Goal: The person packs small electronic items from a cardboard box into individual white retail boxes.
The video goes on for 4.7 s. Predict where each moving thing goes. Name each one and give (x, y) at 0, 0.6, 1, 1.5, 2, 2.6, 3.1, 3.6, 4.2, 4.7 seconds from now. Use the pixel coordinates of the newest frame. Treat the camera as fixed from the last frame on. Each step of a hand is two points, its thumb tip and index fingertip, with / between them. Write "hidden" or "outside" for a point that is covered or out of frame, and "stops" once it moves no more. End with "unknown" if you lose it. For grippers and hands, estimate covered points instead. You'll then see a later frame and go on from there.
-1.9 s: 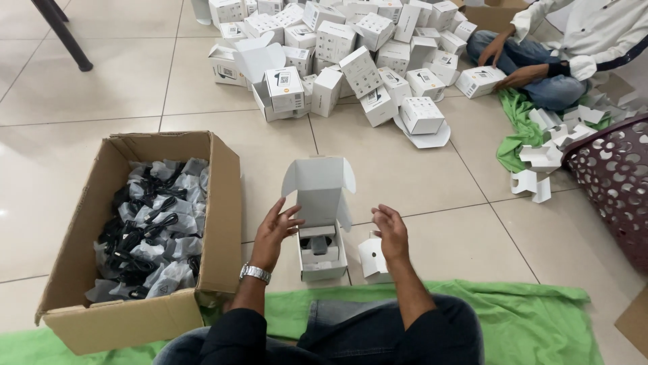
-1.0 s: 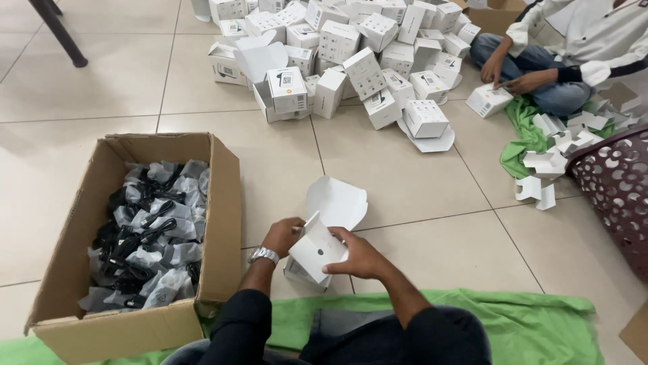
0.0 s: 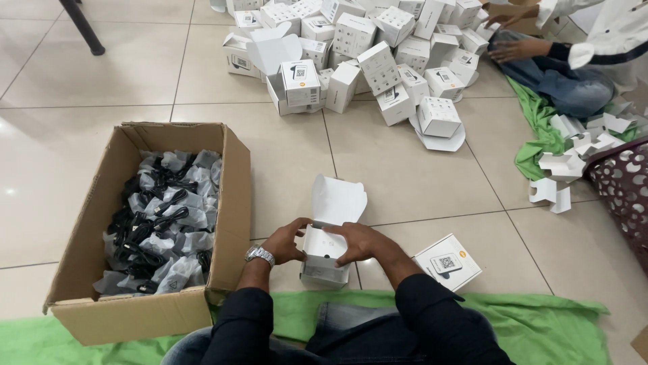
white retail box with QR print: (326, 259) (326, 259) (332, 245) (338, 241) (334, 248) (337, 239) (341, 246) stops
white cardboard insert with hole: (325, 246) (327, 244) (329, 237) (333, 231) (331, 237) (334, 245) stops
left hand: (306, 261)/(312, 221) (307, 249)/(316, 218) (316, 251)/(323, 206) (322, 247)/(327, 208) (320, 240)/(320, 208) (317, 199)/(304, 191) (324, 248)/(324, 214) (319, 247)/(320, 206) (320, 242)/(321, 208) (320, 241)/(320, 209)
right hand: (341, 267)/(325, 228) (340, 266)/(327, 228) (343, 258)/(332, 220) (347, 250)/(335, 214) (342, 254)/(337, 214) (363, 191)/(362, 202) (359, 252)/(361, 216) (358, 252)/(359, 218) (358, 252)/(356, 213) (356, 252)/(355, 214)

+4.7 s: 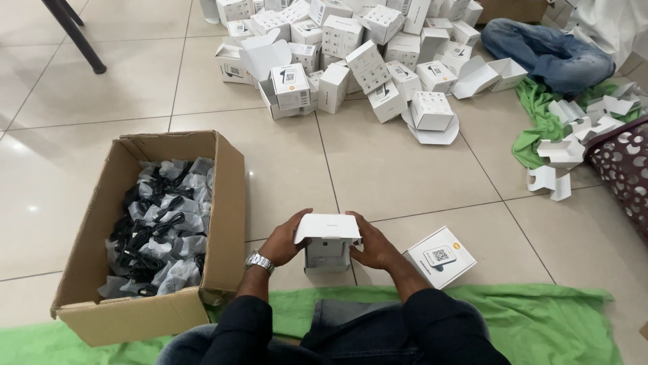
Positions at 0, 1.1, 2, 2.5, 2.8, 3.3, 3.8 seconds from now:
white retail box with QR print: (328, 242) (324, 250) (322, 233) (325, 228) (335, 232) (332, 221) (19, 279)
left hand: (311, 241)/(310, 210) (309, 259)/(294, 260) (307, 239)/(292, 243) (313, 238)/(298, 234) (326, 249)/(314, 227) (329, 237)/(320, 229) (19, 298)/outside
right hand: (348, 250)/(345, 212) (338, 266)/(341, 265) (347, 241)/(345, 249) (341, 238)/(345, 232) (356, 223)/(358, 235) (362, 206)/(359, 222) (70, 284)/(97, 252)

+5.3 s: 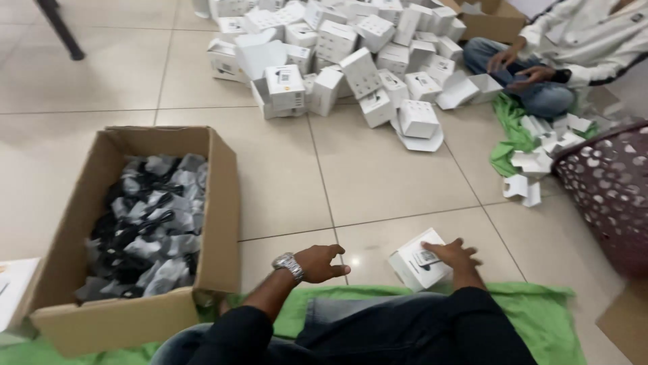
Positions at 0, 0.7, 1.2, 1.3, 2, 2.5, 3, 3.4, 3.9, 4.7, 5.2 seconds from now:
white retail box with QR print: (421, 260) (304, 234) (314, 237) (314, 240) (302, 230) (314, 251) (309, 256) (306, 254) (308, 255) (308, 254) (302, 255)
white cardboard insert with hole: hidden hidden hidden hidden hidden hidden (309, 254) (311, 252) (363, 224) (349, 237) (351, 239)
left hand: (348, 270)/(339, 252) (284, 240)/(284, 251) (310, 243)/(285, 252) (314, 245)/(285, 255) (303, 237)/(304, 237) (301, 228)/(305, 233) (283, 220)/(287, 209) (281, 251)/(277, 236) (296, 268)/(281, 225) (290, 247)/(287, 215) (138, 243)/(135, 235)
right hand: (423, 245)/(464, 239) (327, 246)/(330, 228) (333, 233)/(338, 224) (329, 238)/(338, 224) (322, 266)/(326, 238) (319, 250)/(324, 238) (324, 273)/(331, 255) (332, 254)/(318, 246) (385, 235)/(380, 217) (350, 257)/(345, 239) (308, 271)/(300, 257)

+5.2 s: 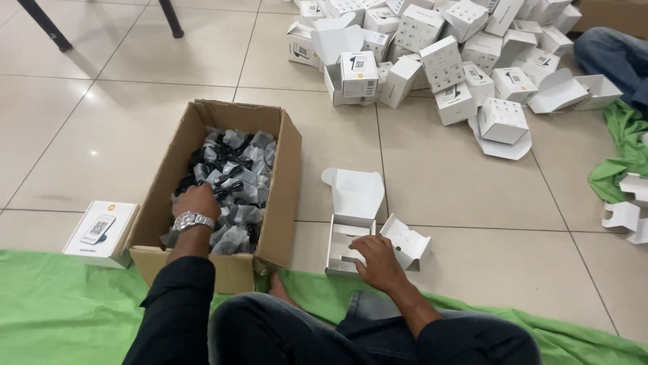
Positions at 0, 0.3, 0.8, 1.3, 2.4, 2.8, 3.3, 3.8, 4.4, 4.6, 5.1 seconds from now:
black charger with cable in plastic wrap: hidden (229, 184) (233, 171) (335, 206) (362, 240) (356, 242) (354, 249) (353, 245) (354, 240) stops
left hand: (211, 204)/(209, 196) (242, 194)/(234, 176) (240, 179)/(236, 171) (338, 203)/(338, 197) (360, 242)/(347, 234) (348, 244)/(350, 221) (344, 244)/(343, 235) (346, 258)/(338, 246) (339, 245)/(339, 248) stops
right hand: (357, 263)/(352, 248) (326, 244)/(323, 233) (327, 239)/(324, 233) (327, 225)/(329, 205) (367, 250)/(373, 235) (358, 263)/(366, 227) (354, 262)/(353, 242) (356, 258)/(355, 239) (357, 248)/(356, 231) (356, 243)/(357, 226) (364, 252)/(360, 228)

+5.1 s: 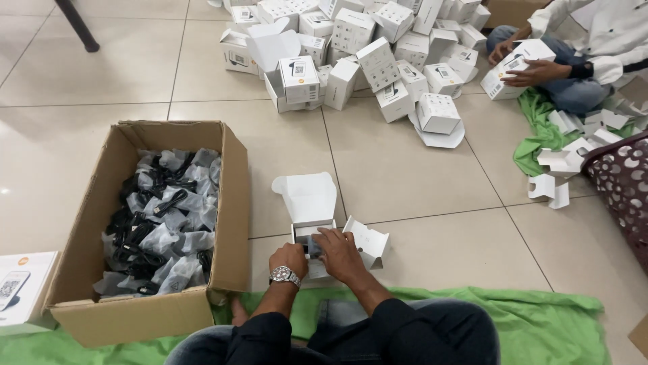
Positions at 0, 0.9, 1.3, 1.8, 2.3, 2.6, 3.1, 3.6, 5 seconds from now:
white cardboard insert with hole: (367, 241) (366, 234) (326, 239) (311, 245) (308, 244) (308, 246) (309, 245) (317, 243) (316, 247)
left hand: (301, 258)/(299, 256) (302, 245)/(298, 230) (306, 256)/(304, 209) (291, 262)/(292, 220) (289, 256)/(291, 219) (287, 251)/(290, 223) (291, 258)/(294, 222) (302, 264)/(313, 222) (299, 240)/(300, 227)
right hand: (322, 259)/(315, 235) (365, 254)/(391, 226) (336, 258)/(352, 218) (326, 266)/(326, 224) (322, 266)/(325, 223) (324, 270)/(325, 232) (326, 267)/(325, 229) (328, 264)/(321, 225) (331, 266)/(329, 236)

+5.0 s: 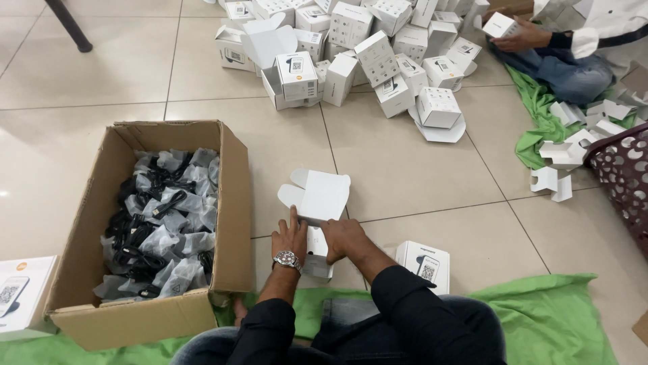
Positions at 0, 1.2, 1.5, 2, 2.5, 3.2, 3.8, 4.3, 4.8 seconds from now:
white retail box with QR print: (314, 250) (319, 242) (320, 244) (322, 245) (321, 246) (328, 241) (329, 241) (329, 242) (332, 254)
left hand: (299, 237)/(300, 223) (311, 255)/(296, 212) (300, 248)/(298, 214) (303, 246)/(303, 213) (292, 203)/(266, 207) (310, 241)/(304, 208) (317, 252)/(313, 214) (276, 258)/(283, 235) (318, 257)/(296, 268)
right hand: (332, 261)/(329, 232) (332, 250)/(331, 210) (341, 249)/(328, 207) (338, 249)/(333, 213) (336, 204)/(350, 195) (347, 244)/(347, 204) (347, 245)/(344, 210) (364, 247)/(354, 209) (350, 257)/(356, 250)

